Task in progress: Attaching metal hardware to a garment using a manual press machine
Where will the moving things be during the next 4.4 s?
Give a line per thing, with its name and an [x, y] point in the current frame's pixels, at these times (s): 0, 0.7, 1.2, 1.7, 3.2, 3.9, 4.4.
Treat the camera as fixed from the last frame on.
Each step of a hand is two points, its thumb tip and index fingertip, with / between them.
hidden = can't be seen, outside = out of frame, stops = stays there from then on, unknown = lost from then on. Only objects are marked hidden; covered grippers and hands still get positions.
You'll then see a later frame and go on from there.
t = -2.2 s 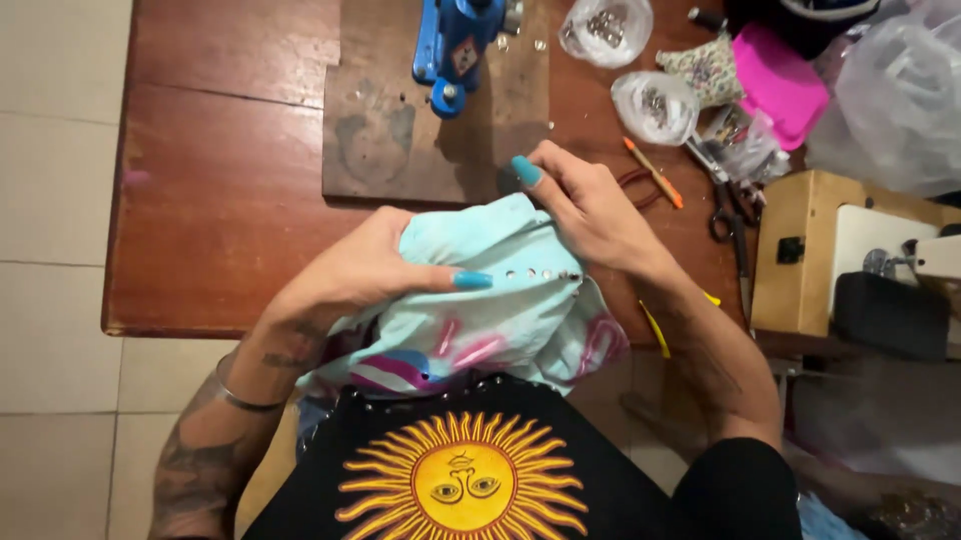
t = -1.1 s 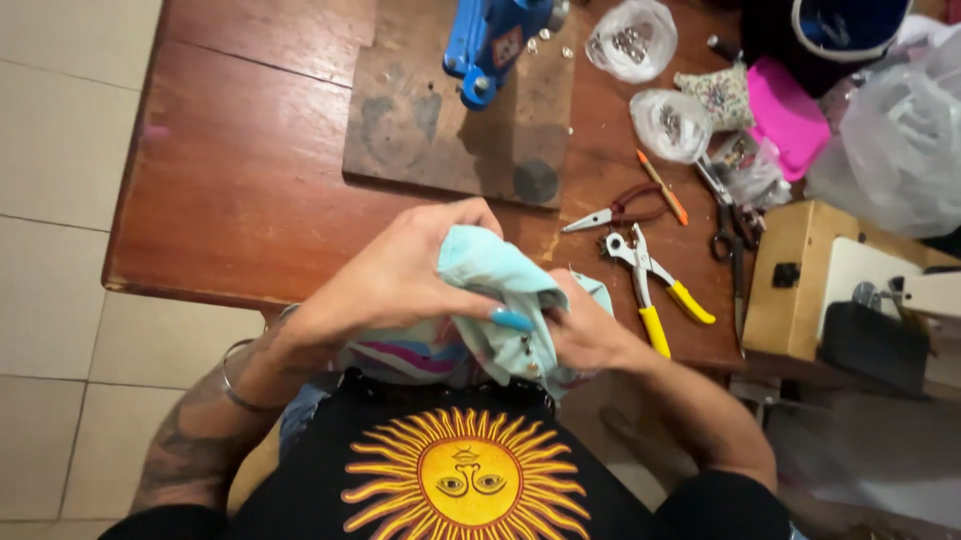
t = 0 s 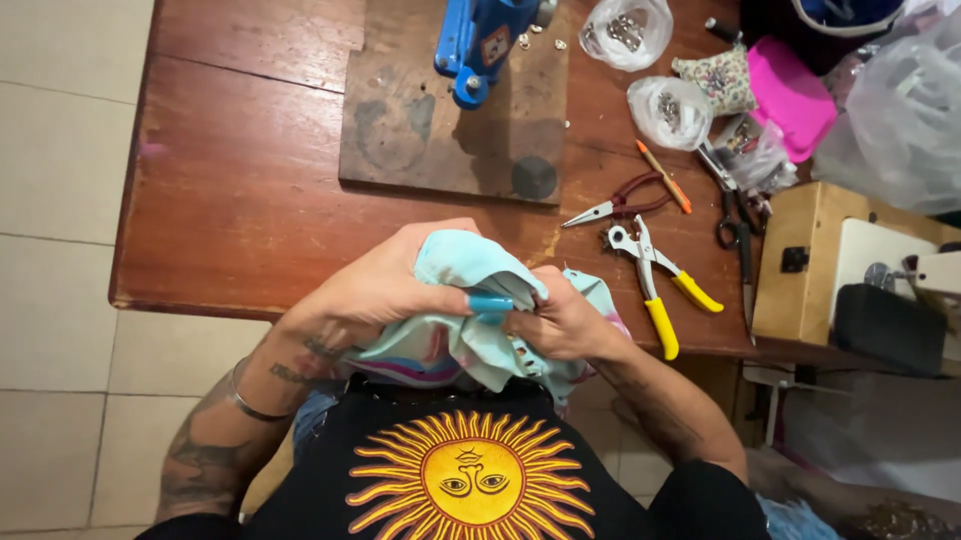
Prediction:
light blue painted garment: [478, 315] [477, 315] [475, 322] [479, 321] [475, 337] [477, 337] [489, 333]
left hand: [481, 315]/[494, 261] [472, 315]/[493, 264] [460, 322]/[478, 272] [451, 324]/[460, 257] [466, 352]/[468, 327] [468, 358]/[461, 344] [487, 353]/[482, 337]
right hand: [493, 313]/[512, 323] [497, 319]/[504, 327] [489, 323]/[483, 331] [486, 323]/[477, 318] [500, 333]/[518, 345] [501, 335]/[527, 344] [502, 325]/[519, 334]

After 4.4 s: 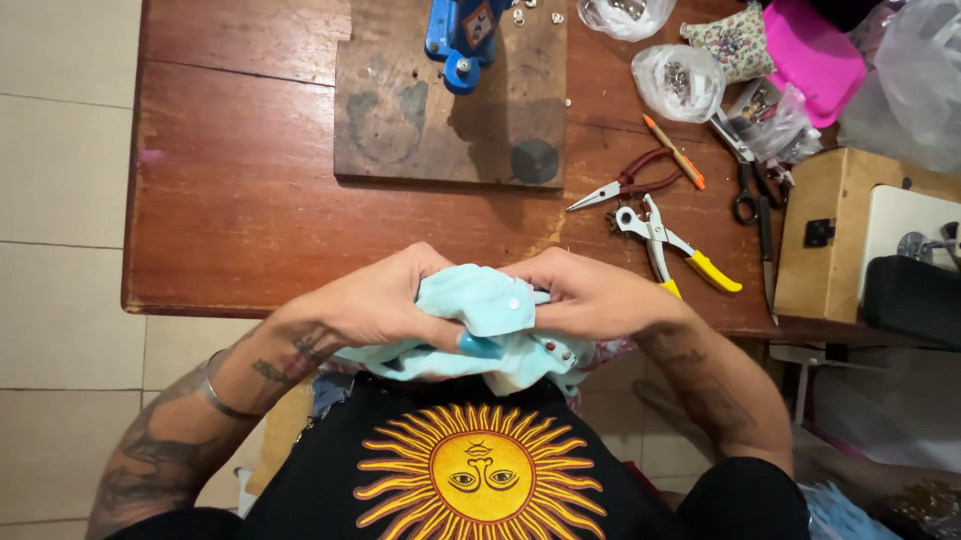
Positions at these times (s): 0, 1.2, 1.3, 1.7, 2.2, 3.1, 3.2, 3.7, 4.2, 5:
light blue painted garment: [480, 330] [502, 285] [502, 284] [495, 291] [487, 298] [487, 305] [485, 297] [492, 297] [461, 277] [453, 287]
left hand: [481, 350]/[476, 334] [435, 239]/[443, 200] [441, 241]/[449, 202] [425, 250]/[432, 208] [427, 250]/[432, 210] [449, 254]/[448, 214] [447, 254]/[446, 212] [454, 241]/[454, 203] [481, 244]/[446, 254] [484, 283]/[424, 292]
right hand: [492, 323]/[510, 330] [732, 30]/[731, 40] outside/[676, 10] outside outside [546, 126]/[548, 115] [534, 137]/[533, 133] [508, 183]/[521, 174] [491, 244]/[504, 248] [476, 280]/[496, 273]

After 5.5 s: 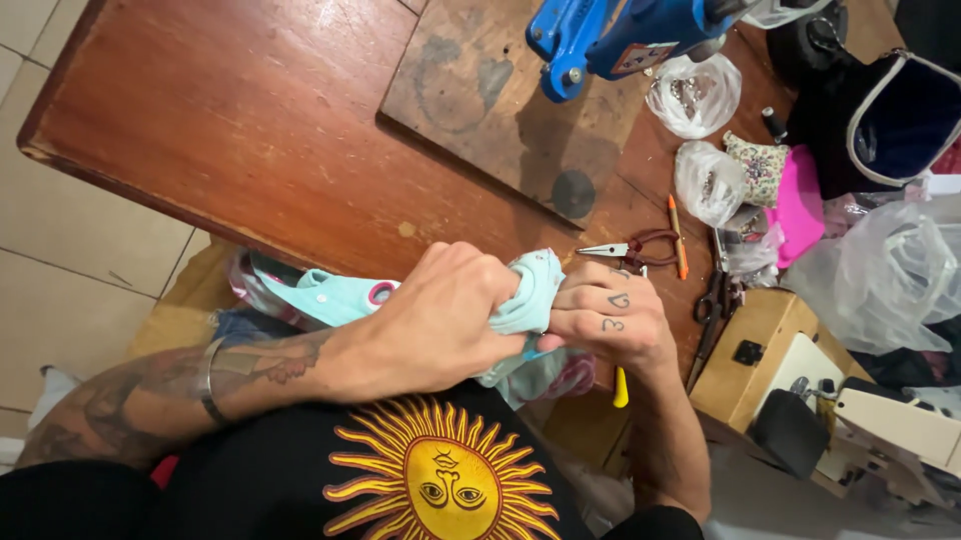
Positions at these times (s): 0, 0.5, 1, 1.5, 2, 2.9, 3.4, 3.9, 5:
light blue painted garment: [510, 312] [521, 331] [520, 343] [500, 270] [492, 232] [500, 208] [488, 216] [486, 212] [495, 224]
left hand: [531, 340]/[473, 322] [544, 365]/[481, 346] [555, 348]/[525, 318] [567, 166]/[559, 155] [555, 70]/[547, 68] [592, 34]/[567, 33] [582, 37]/[562, 34] [578, 26]/[555, 24] [583, 33]/[567, 41]
right hand: [533, 339]/[545, 334] [540, 366]/[545, 356] [594, 337]/[543, 260] [609, 131]/[610, 129] [623, 74]/[622, 73] [643, 38]/[646, 28] [622, 51]/[632, 46] [616, 57]/[643, 48] outside

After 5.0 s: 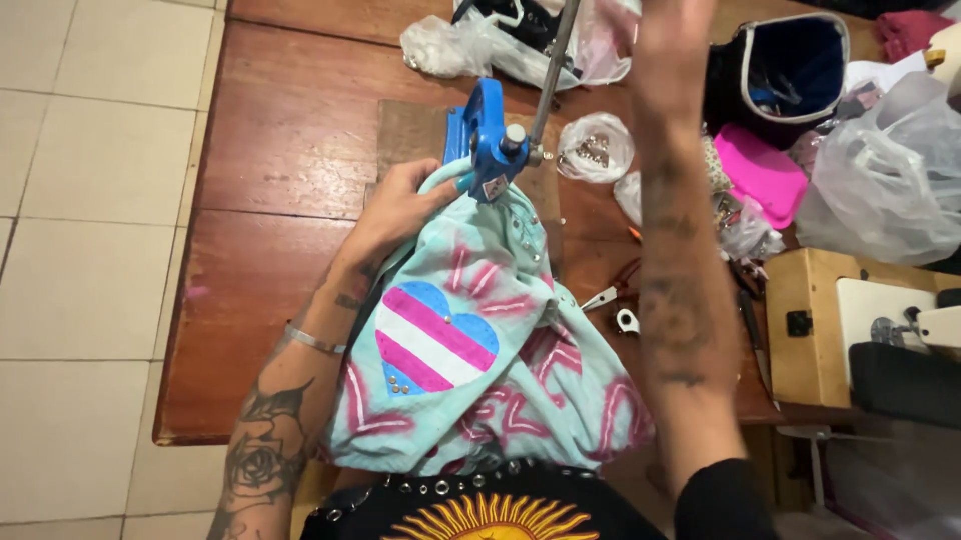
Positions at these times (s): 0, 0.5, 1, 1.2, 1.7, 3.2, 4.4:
light blue painted garment: [473, 337] [466, 341] [439, 335] [451, 341] [456, 339] [521, 538] [492, 428]
blue-handled press lever: [560, 52] [575, 184] [509, 291] [540, 239] outside stops
left hand: [462, 186]/[458, 194] [460, 185]/[453, 194] [454, 185]/[444, 188] [458, 182]/[447, 185] [459, 172]/[450, 184] [474, 464]/[445, 509] [479, 378]/[485, 379]
right hand: outside/[640, 3] [683, 135]/[649, 150] [524, 403]/[519, 380] [549, 274]/[547, 262] [510, 124]/[508, 107] [615, 414]/[605, 413] [530, 397]/[543, 370]

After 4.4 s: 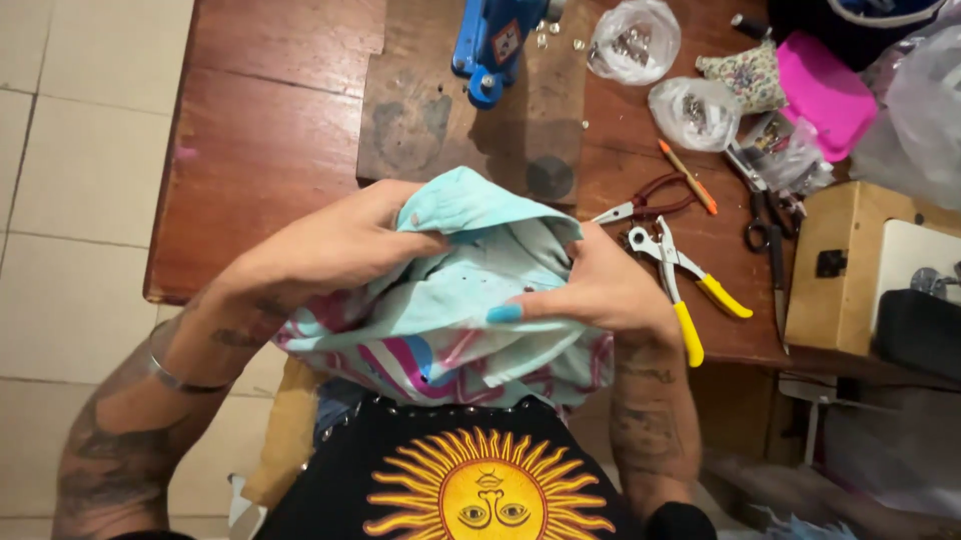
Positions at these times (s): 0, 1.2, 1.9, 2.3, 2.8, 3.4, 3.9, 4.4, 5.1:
light blue painted garment: [466, 297] [501, 276] [510, 240] [499, 239] [490, 244] [484, 249] [478, 249] [486, 246] [486, 265]
left hand: [456, 239]/[463, 242] [517, 250]/[505, 222] [505, 237]/[506, 177] [499, 239]/[506, 170] [490, 246]/[501, 166] [479, 252]/[492, 176] [461, 246]/[465, 187] [466, 231]/[460, 179] [453, 234]/[449, 176]
right hand: [512, 271]/[530, 246] [526, 269]/[549, 235] [537, 170]/[542, 165] [523, 197]/[527, 170] [530, 225]/[537, 191] [531, 236]/[532, 186] [535, 234]/[534, 182] [562, 178]/[563, 140] [665, 35]/[658, 33]

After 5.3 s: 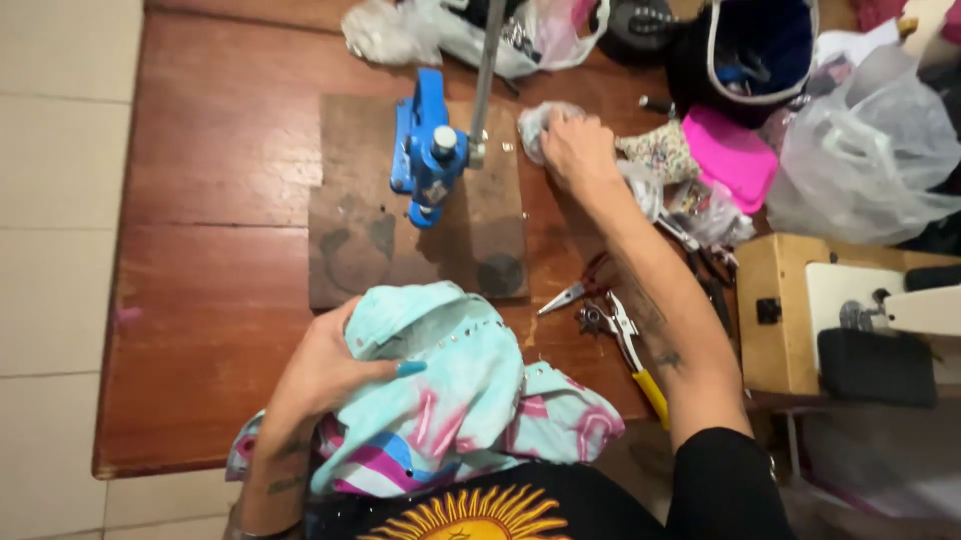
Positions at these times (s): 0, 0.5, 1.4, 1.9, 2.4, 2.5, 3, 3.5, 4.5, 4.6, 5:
small clear bag of metal hardware: [641, 187] [641, 187] [641, 187] [602, 191] [625, 167] [630, 165] [601, 184] [598, 191] [623, 191] stops
left hand: [404, 367]/[396, 302] [399, 377]/[394, 317] stops
right hand: [542, 130]/[558, 123] [568, 131]/[569, 129] [606, 174]/[623, 167] [610, 177]/[615, 166] [610, 191]/[620, 144] [614, 195]/[624, 148] [615, 178]/[613, 176] [602, 188]/[599, 185] [485, 214]/[469, 204] [481, 214]/[470, 204] [489, 215]/[489, 207]

